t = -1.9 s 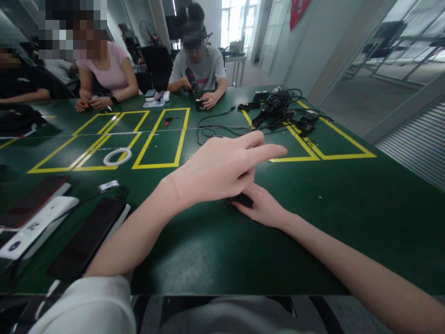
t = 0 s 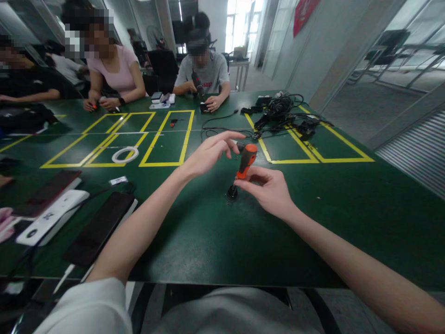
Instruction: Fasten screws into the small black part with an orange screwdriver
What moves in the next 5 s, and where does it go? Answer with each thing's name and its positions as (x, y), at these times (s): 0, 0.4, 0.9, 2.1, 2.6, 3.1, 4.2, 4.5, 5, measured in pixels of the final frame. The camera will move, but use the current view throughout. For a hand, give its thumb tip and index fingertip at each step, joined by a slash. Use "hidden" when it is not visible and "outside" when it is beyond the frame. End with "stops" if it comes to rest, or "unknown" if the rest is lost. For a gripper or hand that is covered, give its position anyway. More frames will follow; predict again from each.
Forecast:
orange and black screwdriver: (243, 166) (245, 167) (243, 175) (256, 171) (251, 164) (252, 165) (259, 173) (254, 168) (253, 169)
left hand: (225, 147)/(244, 140) (230, 202)/(237, 194) (235, 204)/(235, 196) (236, 205)/(235, 197) (236, 204)/(237, 194) (235, 204)/(235, 194) stops
right hand: (230, 182)/(237, 183) (233, 185)/(238, 178) (232, 190)/(238, 186) (240, 182)/(244, 183) (241, 183)/(242, 179) (242, 183)/(239, 180) (240, 185)/(243, 186) (244, 180)/(240, 187) (246, 181)/(239, 185)

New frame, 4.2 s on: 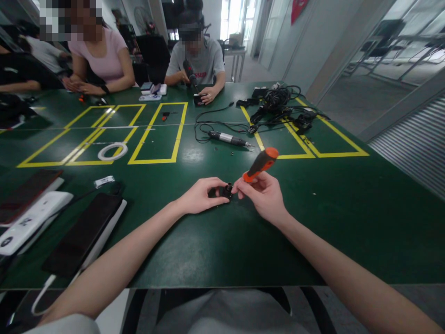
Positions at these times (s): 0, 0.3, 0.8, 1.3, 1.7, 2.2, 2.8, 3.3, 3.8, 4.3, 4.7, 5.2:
orange and black screwdriver: (254, 170) (250, 165) (249, 166) (249, 169) (251, 172) (248, 169) (246, 167) (246, 165) (248, 163) (249, 177) (249, 172) (254, 174)

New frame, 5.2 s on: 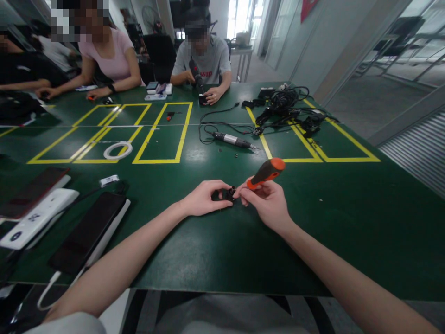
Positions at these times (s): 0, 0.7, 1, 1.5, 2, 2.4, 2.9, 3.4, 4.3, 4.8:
orange and black screwdriver: (259, 178) (249, 174) (260, 178) (252, 169) (247, 175) (254, 177) (254, 172) (254, 169) (255, 174) (256, 178)

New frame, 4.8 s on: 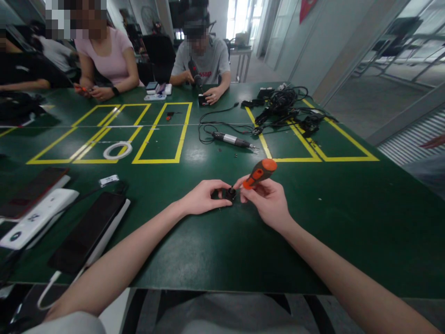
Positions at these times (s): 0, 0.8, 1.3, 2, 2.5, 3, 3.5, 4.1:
orange and black screwdriver: (255, 177) (257, 169) (249, 181) (252, 167) (250, 168) (256, 174) (252, 174) (252, 169)

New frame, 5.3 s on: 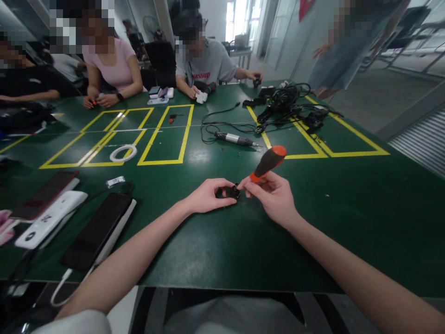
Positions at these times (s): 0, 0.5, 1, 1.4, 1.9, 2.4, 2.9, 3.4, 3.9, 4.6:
right hand: (242, 183)/(247, 186) (240, 185)/(245, 187) (241, 183)/(245, 185) (240, 184)/(246, 187) (244, 184)/(245, 183) (244, 181)/(245, 182) (243, 182)/(242, 183) (246, 177)/(242, 176) (244, 179)/(243, 183) (244, 182)/(248, 183)

